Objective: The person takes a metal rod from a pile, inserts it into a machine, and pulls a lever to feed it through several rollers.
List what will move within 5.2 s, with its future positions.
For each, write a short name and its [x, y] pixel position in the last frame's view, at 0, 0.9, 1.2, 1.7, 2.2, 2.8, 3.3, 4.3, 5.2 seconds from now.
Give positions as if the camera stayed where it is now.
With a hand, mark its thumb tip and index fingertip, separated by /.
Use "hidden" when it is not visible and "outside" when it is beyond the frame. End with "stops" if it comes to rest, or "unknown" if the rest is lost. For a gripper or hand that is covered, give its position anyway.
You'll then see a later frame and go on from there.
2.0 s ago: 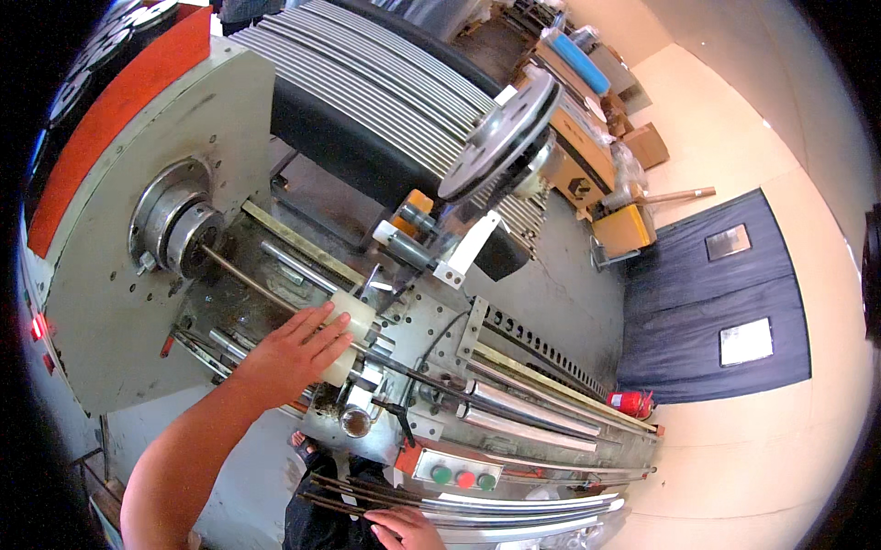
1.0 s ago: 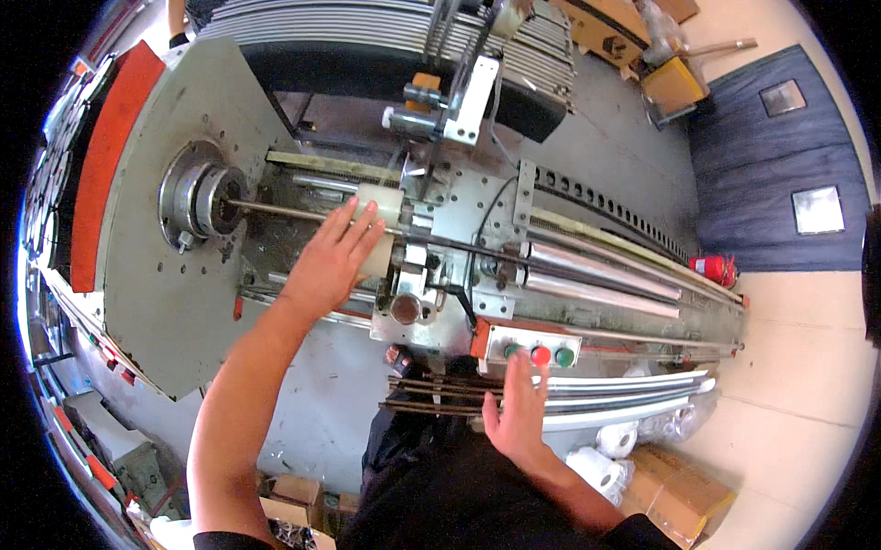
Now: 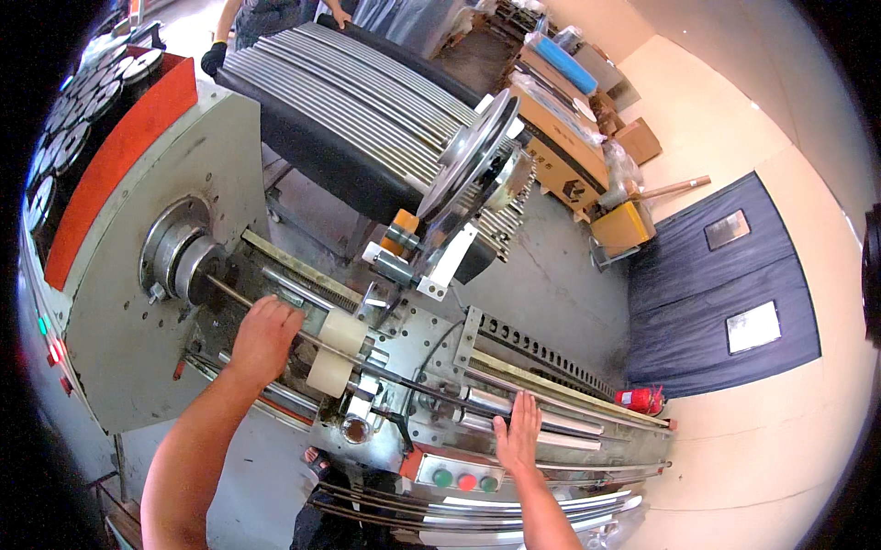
long dark metal rod: [391, 377] [387, 373] [386, 372] [381, 370] [384, 370] [374, 362] [373, 361] [367, 354] [364, 349]
left hand: [288, 334]/[298, 315] [266, 329]/[272, 312] [271, 332]/[279, 310] [254, 321]/[264, 300] [287, 339]/[298, 318] [275, 333]/[288, 310] [267, 324]/[279, 301] [254, 309]/[264, 287] [301, 351]/[320, 317]
right hand: [494, 420]/[522, 394] [477, 423]/[501, 401] [476, 419]/[498, 399] [468, 420]/[492, 401] [456, 418]/[482, 400] [449, 415]/[476, 398] [440, 413]/[469, 397] [404, 397]/[435, 382] [370, 377]/[402, 367]

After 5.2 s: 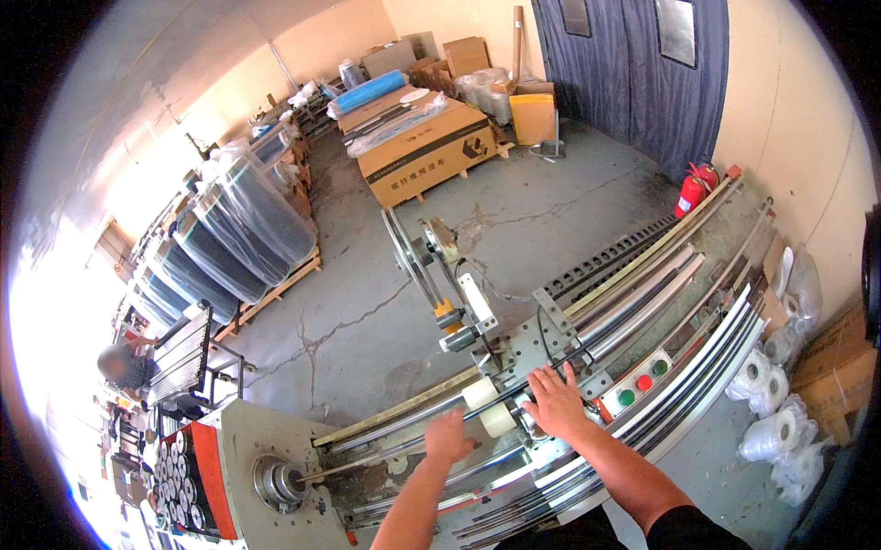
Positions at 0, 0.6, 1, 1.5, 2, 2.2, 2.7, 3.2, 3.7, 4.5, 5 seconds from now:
long dark metal rod: [504, 396] [502, 397] [500, 395] [505, 392] [488, 399] [489, 397] [467, 413] [457, 417] [450, 418] [438, 425] [440, 421]
left hand: [474, 441]/[460, 413] [411, 459]/[398, 438] [412, 458]/[400, 439] [474, 437]/[462, 405] [417, 455]/[407, 431] [393, 461]/[383, 443] [449, 440]/[438, 422] [462, 437]/[450, 414] [408, 453]/[395, 433] [474, 431]/[460, 402] [415, 448]/[400, 427]

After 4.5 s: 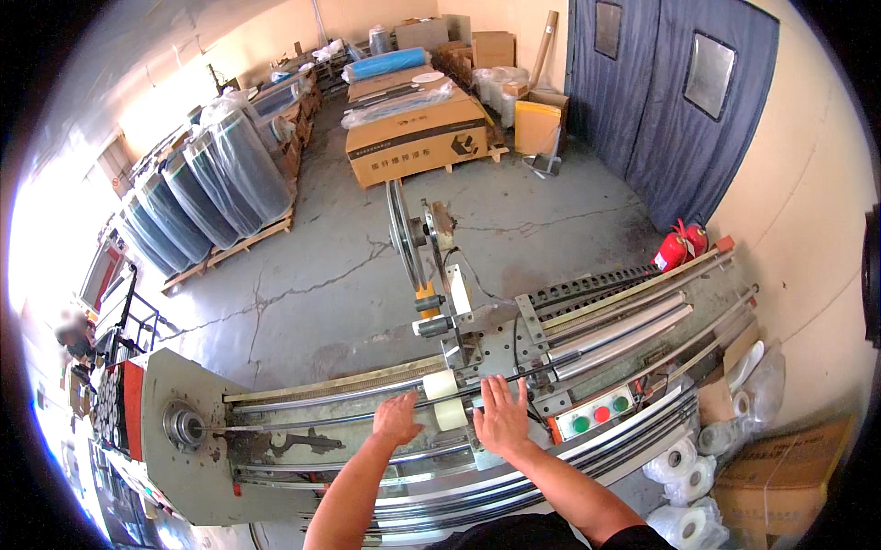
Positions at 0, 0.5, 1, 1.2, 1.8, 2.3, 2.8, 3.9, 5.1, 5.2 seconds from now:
long dark metal rod: [385, 414] [386, 411] [373, 413] [362, 415] [362, 414] [356, 416] [357, 415] [349, 416] stops
small white tape strip: hidden hidden hidden hidden hidden hidden hidden [457, 347] [455, 347] [458, 370]
left hand: [422, 427]/[413, 395] [356, 433]/[344, 408] [411, 426]/[403, 394] [429, 425]/[423, 392] [365, 431]/[356, 405] [420, 425]/[413, 393] [374, 428]/[366, 401] [403, 421]/[396, 393] [427, 413]/[429, 389] [426, 412]/[429, 389]
right hand: [476, 411]/[486, 381] [477, 409]/[488, 380] [477, 409]/[488, 380] [478, 409]/[490, 380] [481, 407]/[492, 378] [480, 408]/[490, 380] [476, 409]/[485, 380] [454, 350]/[462, 356] [454, 351]/[453, 359] [462, 366]/[458, 371]

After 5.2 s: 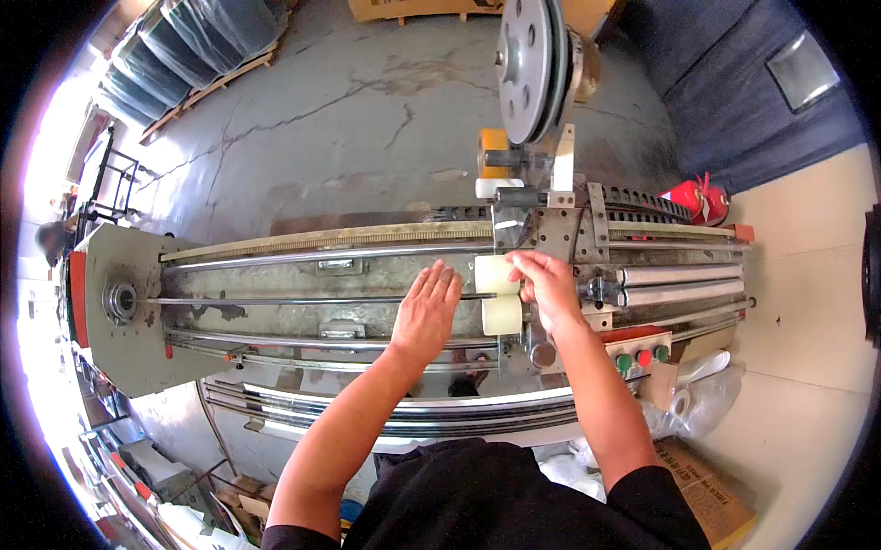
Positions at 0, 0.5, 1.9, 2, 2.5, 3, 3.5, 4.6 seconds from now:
small white tape strip: [508, 258] [504, 383] [536, 367] [537, 374] [515, 345] [484, 312] [488, 318] [494, 339]
left hand: [445, 306]/[455, 275] [442, 303]/[453, 271] [475, 291]/[457, 244] [476, 292]/[457, 243] [484, 296]/[468, 298] [484, 299]/[476, 289] [482, 299]/[479, 301] [477, 303]/[465, 290]
right hand: [517, 255]/[506, 260] [513, 377]/[498, 386] [536, 376]/[542, 370] [542, 381]/[549, 378] [519, 360]/[522, 347] [482, 322]/[500, 317] [489, 333]/[505, 326] [515, 322]/[499, 333]

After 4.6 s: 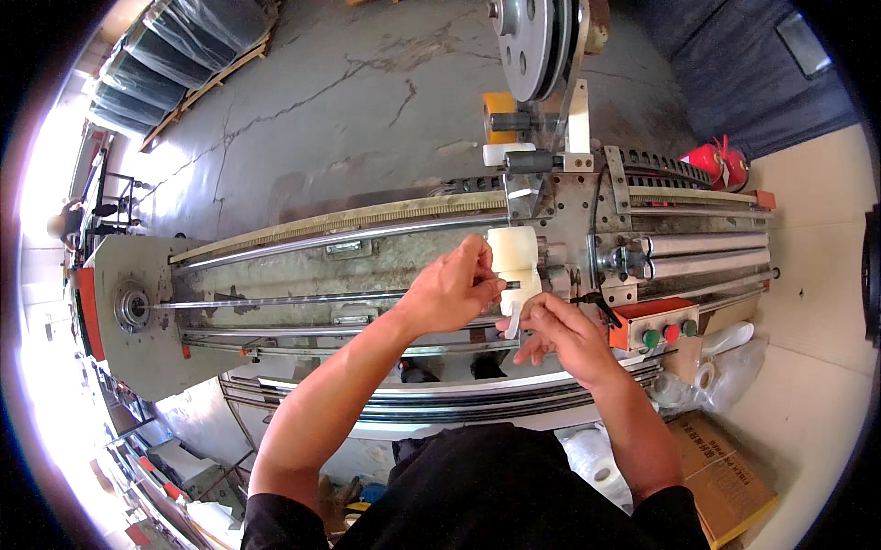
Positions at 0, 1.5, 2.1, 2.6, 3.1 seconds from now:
long dark metal rod: [333, 296] [340, 292] [335, 305] [323, 310] [376, 353]
small white tape strip: [513, 322] [562, 322] hidden hidden hidden
left hand: [493, 282]/[479, 269] [494, 283]/[486, 274] [505, 298]/[495, 288] [226, 293]/[195, 299] [303, 348]/[313, 353]
right hand: [536, 302]/[518, 314] [560, 333]/[568, 311] [469, 385]/[465, 363] [427, 296]/[416, 299] [662, 322]/[654, 303]

